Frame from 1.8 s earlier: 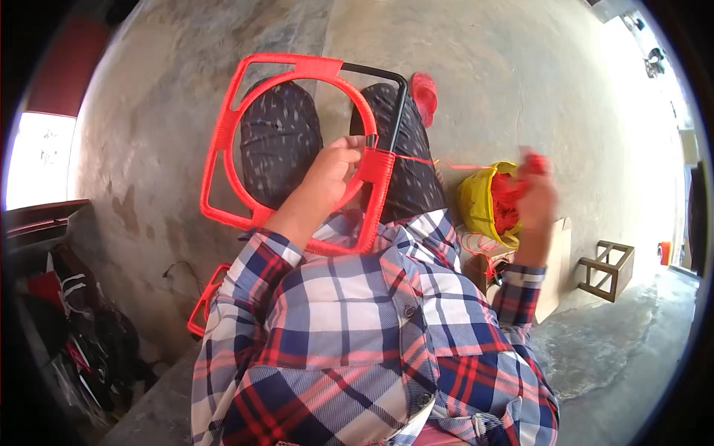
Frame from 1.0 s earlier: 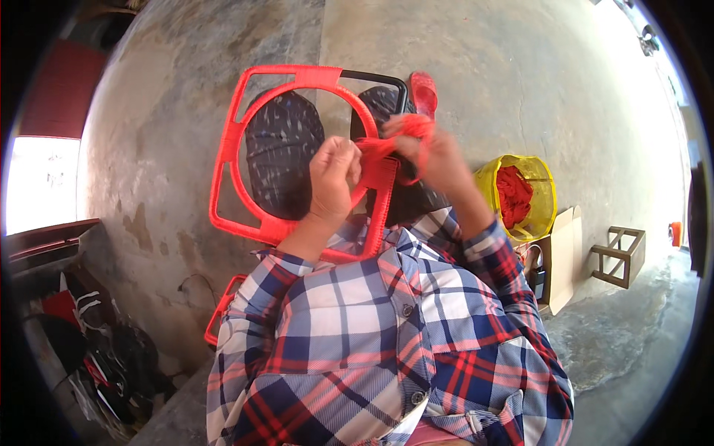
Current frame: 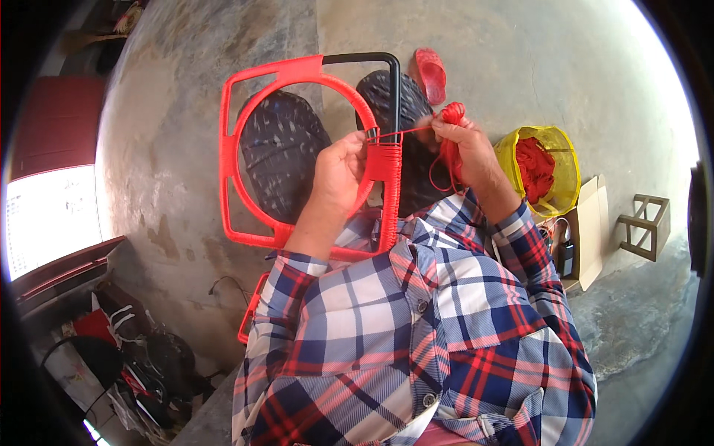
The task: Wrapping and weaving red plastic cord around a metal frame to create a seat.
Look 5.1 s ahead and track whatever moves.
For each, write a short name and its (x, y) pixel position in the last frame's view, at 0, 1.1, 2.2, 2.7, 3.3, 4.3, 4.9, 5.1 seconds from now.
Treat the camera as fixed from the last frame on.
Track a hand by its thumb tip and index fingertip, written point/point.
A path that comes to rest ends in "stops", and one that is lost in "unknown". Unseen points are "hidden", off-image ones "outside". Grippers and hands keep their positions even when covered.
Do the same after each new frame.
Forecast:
bundle of red plastic cord: (451, 136) (421, 152) (347, 117) (541, 144) (469, 140) (424, 136) (411, 156) (491, 128)
left hand: (355, 145)/(375, 133) (369, 155)/(370, 161) (364, 148)/(370, 133) (364, 143)/(378, 125) (377, 151)/(376, 142) (387, 152)/(389, 148) (352, 131)/(357, 135) (354, 127)/(363, 124)
right hand: (430, 118)/(434, 131) (405, 156)/(404, 160) (399, 148)/(403, 134) (551, 125)/(548, 118) (457, 134)/(450, 118) (413, 150)/(411, 114) (441, 158)/(436, 151) (504, 104)/(493, 101)

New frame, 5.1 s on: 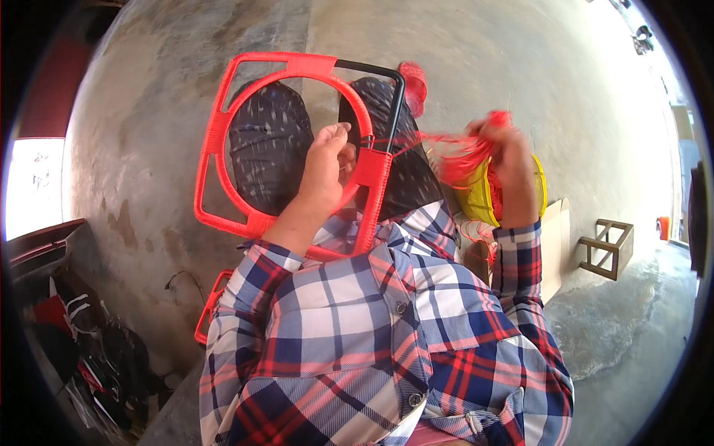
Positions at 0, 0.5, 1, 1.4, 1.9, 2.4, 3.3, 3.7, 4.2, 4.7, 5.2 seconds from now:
bundle of red plastic cord: (473, 147) (414, 156) (454, 170) (497, 178) (355, 134) (345, 123) (485, 160) (555, 199) (425, 143) (401, 183) (373, 137)
left hand: (342, 130)/(350, 128) (355, 148)/(376, 137) (350, 138)/(365, 131) (356, 146)/(369, 138) (345, 146)/(343, 132) (358, 157)/(367, 143) (352, 145)/(366, 134) (355, 145)/(365, 136) (361, 153)/(366, 147) (358, 148)/(366, 139) (350, 137)/(347, 142)
right hand: (488, 127)/(479, 123) (398, 160)/(400, 168) (443, 157)/(444, 168) (511, 166)/(509, 160) (370, 131)/(364, 102) (395, 162)/(400, 154) (519, 150)/(504, 140) (583, 187)/(581, 198) (408, 146)/(416, 161) (417, 192)/(402, 172) (384, 148)/(384, 116)

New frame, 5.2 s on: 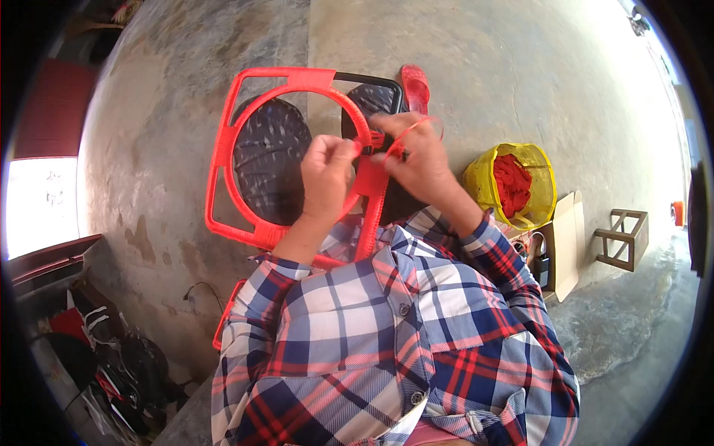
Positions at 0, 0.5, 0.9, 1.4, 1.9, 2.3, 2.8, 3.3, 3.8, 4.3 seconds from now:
bundle of red plastic cord: (370, 143) (408, 150) (412, 166) (448, 160) (532, 165) (448, 154) (446, 174) (357, 141) (364, 120) (499, 200)
left hand: (348, 144)/(346, 149) (340, 140)/(350, 144) (346, 143)/(358, 146) (352, 137)/(372, 137) (352, 137)/(381, 139) (362, 157)/(385, 149) (356, 152)/(377, 145) (352, 146)/(350, 128) (375, 171)/(379, 154) (364, 159)/(369, 148)
right hand: (382, 152)/(379, 121) (443, 156)/(436, 152) (446, 185)/(443, 176) (490, 148)/(474, 147) (561, 134)/(552, 135) (436, 147)/(425, 143) (432, 170)/(435, 176) (368, 145)/(357, 129) (383, 169)/(383, 153) (544, 171)/(528, 164)

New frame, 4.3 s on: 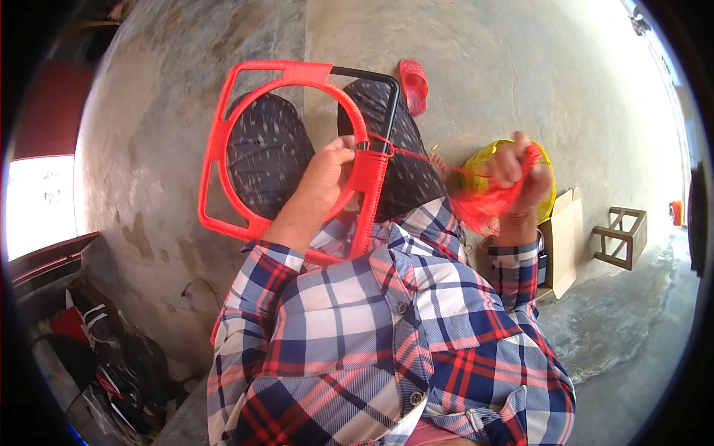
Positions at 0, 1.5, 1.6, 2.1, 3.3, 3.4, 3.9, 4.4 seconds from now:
bundle of red plastic cord: (496, 195) (398, 159) (398, 164) (388, 133) (440, 181) (441, 172) (348, 132) (394, 143)
left hand: (358, 153)/(364, 142) (355, 151)/(369, 144) (361, 152)/(371, 148) (326, 129)/(342, 136) (346, 151)/(366, 141) (344, 150)/(364, 140) (345, 136)/(345, 125) (351, 150)/(360, 137)
right hand: (542, 166)/(526, 159) (395, 166)/(394, 141) (390, 160)/(389, 125) (408, 139)/(408, 129) (425, 194)/(434, 203) (426, 183)/(433, 191) (358, 130)/(352, 112) (396, 154)/(400, 147)

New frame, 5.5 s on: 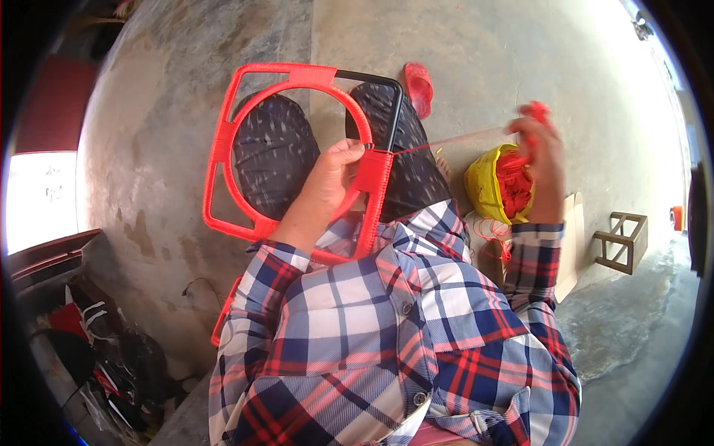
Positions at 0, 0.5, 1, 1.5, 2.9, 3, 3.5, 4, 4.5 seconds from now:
bundle of red plastic cord: (527, 139) (410, 154) (377, 148) (515, 154) (442, 153) (444, 148) (482, 174) (445, 115) (362, 118)
left hand: (361, 146)/(366, 147) (356, 143)/(372, 137) (366, 145)/(368, 142) (357, 140)/(356, 124) (371, 152)/(377, 144) (372, 154)/(376, 148) (360, 138)/(375, 139) (354, 129)/(362, 127) (360, 153)/(360, 138)
right hand: (524, 120)/(521, 116) (402, 181)/(400, 163) (380, 141)/(378, 117) (520, 110)/(515, 124) (419, 141)/(428, 154) (425, 136)/(433, 148) (478, 142)/(474, 148) (447, 127)/(439, 104) (401, 156)/(408, 149)

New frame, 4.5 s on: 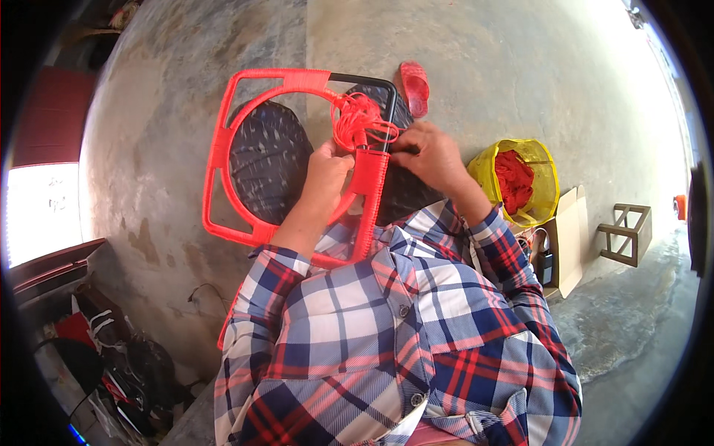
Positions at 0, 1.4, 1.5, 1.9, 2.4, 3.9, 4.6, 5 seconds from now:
bundle of red plastic cord: (357, 120) (412, 143) (410, 142) (432, 138) (462, 161) (384, 151) (391, 128) (518, 149)
left hand: (357, 155)/(357, 140) (359, 146)/(367, 138) (360, 146)/(368, 138) (360, 151)/(368, 138) (367, 156)/(367, 145) (340, 135)/(339, 134) (340, 134)/(339, 135) (343, 128)/(359, 128)
right hand: (398, 157)/(405, 150) (396, 148)/(407, 143) (393, 148)/(407, 142) (417, 139)/(424, 134) (453, 142)/(457, 137) (418, 125)/(414, 114) (402, 131)/(394, 113) (545, 119)/(532, 117)

